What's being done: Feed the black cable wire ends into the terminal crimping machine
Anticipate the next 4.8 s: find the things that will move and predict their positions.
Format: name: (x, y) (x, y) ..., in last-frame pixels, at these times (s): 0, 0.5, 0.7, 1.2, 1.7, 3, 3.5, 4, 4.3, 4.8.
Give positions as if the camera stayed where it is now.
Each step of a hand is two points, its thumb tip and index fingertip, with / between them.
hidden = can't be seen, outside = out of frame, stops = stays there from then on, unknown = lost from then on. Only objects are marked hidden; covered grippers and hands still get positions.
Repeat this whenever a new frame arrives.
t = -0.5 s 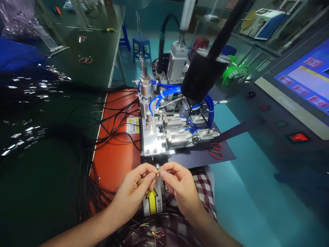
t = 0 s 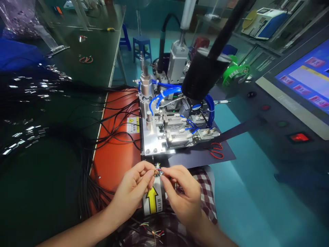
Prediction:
left hand: (155, 169)/(156, 177) (156, 170)/(156, 177) (156, 170)/(157, 176) (157, 173)/(159, 179) (158, 173)/(159, 179) (157, 175)/(160, 181) (156, 173)/(159, 178) (156, 171)/(158, 176) (156, 170)/(158, 175) (157, 175)/(160, 182)
right hand: (165, 178)/(161, 171) (166, 175)/(162, 168) (166, 184)/(160, 175) (167, 166)/(163, 173) (167, 186)/(162, 172) (163, 171)/(161, 175) (165, 171)/(163, 170) (166, 180)/(162, 169) (165, 191)/(161, 173) (164, 172)/(165, 180)

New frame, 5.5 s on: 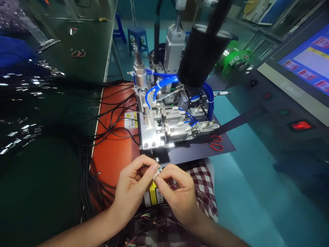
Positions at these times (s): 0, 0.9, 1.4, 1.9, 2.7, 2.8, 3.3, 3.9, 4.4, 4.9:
right hand: (158, 177)/(159, 188) (157, 176)/(160, 187) (163, 171)/(164, 179) (166, 168)/(165, 174) (165, 166)/(165, 174) (165, 166)/(165, 173) (166, 165)/(161, 162) (163, 172)/(159, 172) (164, 170)/(163, 170) (161, 173)/(163, 172)

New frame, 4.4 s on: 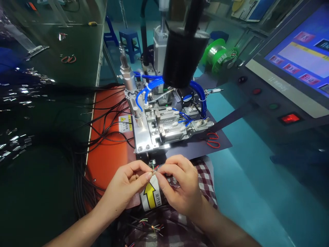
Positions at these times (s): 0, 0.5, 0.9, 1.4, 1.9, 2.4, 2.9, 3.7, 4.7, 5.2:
black cable with colored wire ends: (153, 173) (154, 174) (153, 174) (153, 175) (155, 174) (155, 174) (153, 175) (152, 183) (151, 175) (151, 175)
left hand: (154, 172)/(153, 177) (155, 173)/(153, 177) (155, 174)/(153, 179) (152, 175)/(152, 181) (150, 180)/(155, 182) (154, 177)/(156, 178) (154, 176)/(153, 179) (152, 182)/(154, 181) (153, 171)/(153, 175) (153, 171)/(149, 179)
right hand: (160, 173)/(158, 174) (157, 176)/(158, 175) (158, 175)/(156, 179) (156, 171)/(159, 178) (157, 173)/(161, 180) (157, 172)/(157, 175) (156, 170)/(157, 175) (152, 183)/(155, 185) (151, 177)/(153, 182) (150, 179)/(153, 186)

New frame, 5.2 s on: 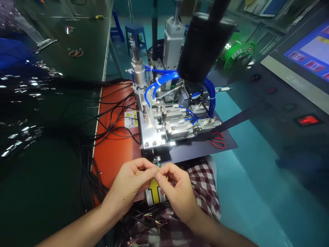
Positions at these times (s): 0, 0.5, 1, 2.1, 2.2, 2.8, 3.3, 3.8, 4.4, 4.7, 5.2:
black cable with colored wire ends: (157, 170) (159, 169) (160, 170) (160, 169) (160, 169) (158, 170) (161, 171) (160, 168) (157, 158) stops
left hand: (159, 166)/(155, 174) (159, 167)/(156, 174) (162, 167)/(157, 175) (164, 169)/(159, 175) (163, 169)/(158, 175) (163, 170)/(157, 174) (163, 169)/(160, 172) (159, 168)/(157, 168) (149, 165)/(158, 160) stops
right hand: (156, 174)/(159, 182) (164, 165)/(161, 167) (161, 166)/(164, 171) (164, 166)/(165, 173) (164, 166)/(163, 172) (161, 166)/(160, 169) (161, 169)/(164, 174) (164, 165)/(166, 169) (162, 156)/(164, 160) (161, 156)/(163, 160) (161, 156)/(165, 162)

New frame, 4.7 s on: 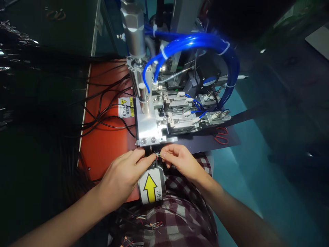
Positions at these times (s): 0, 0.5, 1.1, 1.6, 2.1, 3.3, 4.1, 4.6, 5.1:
right hand: (159, 153)/(162, 158) (160, 154)/(164, 161) (160, 154)/(165, 162) (161, 154)/(166, 161) (160, 154)/(167, 163) (159, 154)/(165, 162) (160, 153)/(161, 159) stops

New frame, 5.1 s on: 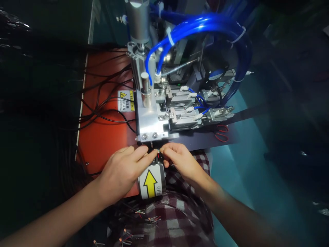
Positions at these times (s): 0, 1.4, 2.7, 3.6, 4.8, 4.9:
left hand: (144, 159)/(157, 151) (144, 160)/(150, 157) (146, 160)/(151, 156) (144, 158)/(151, 154) (144, 161)/(151, 156) (144, 161)/(150, 157)
right hand: (161, 150)/(162, 157) (162, 149)/(162, 154) (155, 148)/(158, 150) (161, 147)/(165, 155) (162, 146)/(162, 153) (159, 146)/(161, 152)

